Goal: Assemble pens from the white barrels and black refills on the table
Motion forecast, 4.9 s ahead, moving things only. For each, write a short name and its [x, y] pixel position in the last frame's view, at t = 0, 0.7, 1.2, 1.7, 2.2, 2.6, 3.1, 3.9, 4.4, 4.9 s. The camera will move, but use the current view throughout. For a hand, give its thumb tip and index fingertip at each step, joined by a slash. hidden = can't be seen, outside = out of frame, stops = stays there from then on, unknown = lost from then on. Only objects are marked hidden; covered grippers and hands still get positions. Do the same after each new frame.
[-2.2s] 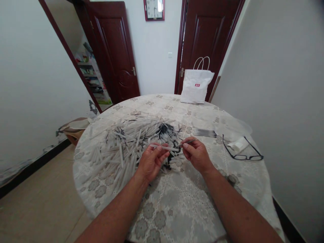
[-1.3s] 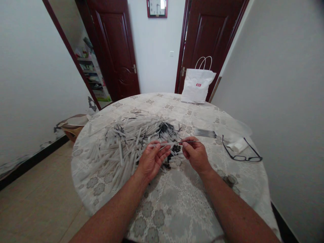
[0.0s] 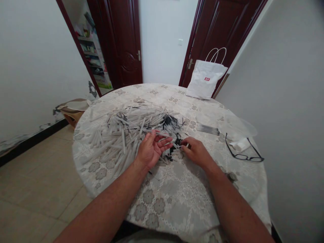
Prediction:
left hand: [156, 131]/[158, 133] [162, 134]/[161, 136] [164, 134]/[162, 136] [164, 134]/[161, 136] [164, 134]/[161, 137] [164, 135]/[161, 136] [167, 137]/[163, 137] [168, 138]/[165, 138] stops

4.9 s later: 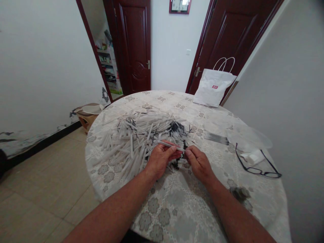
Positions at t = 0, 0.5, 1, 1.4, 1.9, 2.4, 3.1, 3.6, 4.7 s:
white pen barrel: [172, 146] [171, 146] [172, 145] [173, 145] [177, 148] [198, 136] [178, 149] [189, 138] [177, 146]
left hand: [176, 146]/[174, 147] [177, 147]/[175, 147] [177, 146]/[175, 146] [177, 146]/[175, 145] [180, 149]/[178, 151] [182, 169]/[181, 171] [162, 138]/[160, 135] [166, 141]/[164, 136] [166, 138]/[166, 139]
right hand: [187, 152]/[186, 158] [187, 152]/[188, 160] [190, 151]/[190, 160] [189, 150]/[188, 155] [187, 155]/[184, 153] [206, 144]/[203, 142] [191, 155]/[188, 155] [197, 149]/[194, 148] [187, 155]/[183, 150]

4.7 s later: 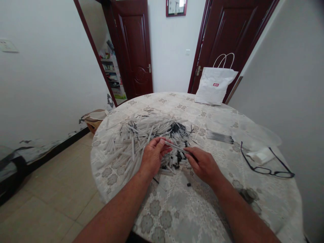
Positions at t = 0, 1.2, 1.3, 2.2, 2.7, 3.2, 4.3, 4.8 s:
white pen barrel: [176, 147] [215, 135] hidden hidden hidden hidden hidden hidden
white pen barrel: hidden hidden hidden hidden hidden [128, 182] [158, 167] [162, 168]
black pen refill: [155, 180] [155, 180] [155, 180] [155, 180] [155, 180] [155, 180] [191, 165] [194, 166]
left hand: [164, 140]/[165, 140] [188, 180]/[189, 176] [187, 185]/[188, 181] [184, 177]/[185, 176] [144, 186]/[144, 185] [126, 191]/[125, 194] [143, 169]/[145, 168] [146, 170]/[148, 168]
right hand: [187, 156]/[183, 151] [216, 144]/[215, 144] [220, 141]/[218, 141] [203, 144]/[203, 144] [182, 176]/[181, 174] [172, 185]/[172, 183] [210, 166]/[210, 165] [214, 164]/[213, 165]

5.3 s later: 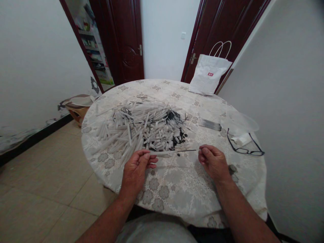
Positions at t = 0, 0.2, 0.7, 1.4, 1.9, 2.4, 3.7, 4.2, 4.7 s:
white pen barrel: [160, 153] [170, 157] [165, 163] [160, 141] [167, 142] [167, 141] [167, 142] [168, 142] [170, 143]
black pen refill: [186, 151] [178, 156] hidden hidden hidden hidden hidden hidden hidden
small black end plug: [178, 155] hidden hidden hidden [180, 146] stops
left hand: [149, 153]/[149, 153] [156, 157]/[156, 156] [154, 156]/[157, 156] [167, 141]/[166, 142] [173, 143]/[173, 142] [174, 143]/[172, 141] [176, 144]/[175, 143] stops
right hand: [202, 150]/[202, 149] [195, 158]/[192, 155] [178, 174]/[180, 171] [180, 158]/[179, 157] [181, 149]/[181, 147] [183, 148]/[182, 146] [184, 147]/[182, 148] [184, 146]/[182, 152] [185, 146]/[183, 149]

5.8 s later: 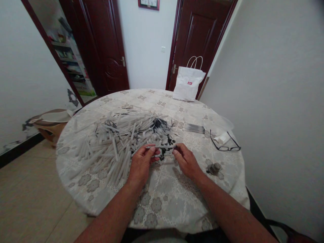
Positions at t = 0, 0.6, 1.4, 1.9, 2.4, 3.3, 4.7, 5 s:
white pen barrel: [160, 147] [163, 152] [180, 140] [182, 140] [183, 140] [167, 148] [173, 150] [195, 130]
translucent pen cap: hidden hidden hidden hidden hidden [153, 140] [163, 150] hidden
left hand: [155, 147]/[155, 146] [159, 151]/[159, 149] [178, 158]/[178, 157] [178, 157]/[178, 154] [176, 156]/[176, 154] [153, 140]/[151, 137] [164, 146]/[164, 145] [161, 145]/[162, 146]
right hand: [175, 151]/[173, 152] [171, 156]/[168, 154] [185, 145]/[183, 143] [185, 146]/[184, 143] [185, 146]/[185, 143] [175, 156]/[171, 152] [180, 152]/[179, 152] [197, 134]/[197, 135]

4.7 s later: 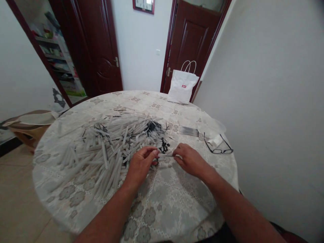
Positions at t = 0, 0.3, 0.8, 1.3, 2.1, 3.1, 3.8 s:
white pen barrel: [168, 155] [190, 133] hidden hidden hidden hidden hidden
white pen barrel: hidden hidden hidden hidden [128, 174] [100, 158] [111, 155]
left hand: [159, 151]/[159, 150] [156, 150]/[156, 151] [147, 147]/[146, 147] [150, 160]/[153, 157] [104, 158]/[106, 156] [101, 156]/[107, 159] [114, 154]/[114, 155]
right hand: [175, 157]/[174, 157] [192, 137]/[191, 138] [192, 134]/[191, 134] [153, 166]/[153, 165] [135, 193]/[134, 194] [129, 167]/[130, 165] [165, 152]/[164, 149]

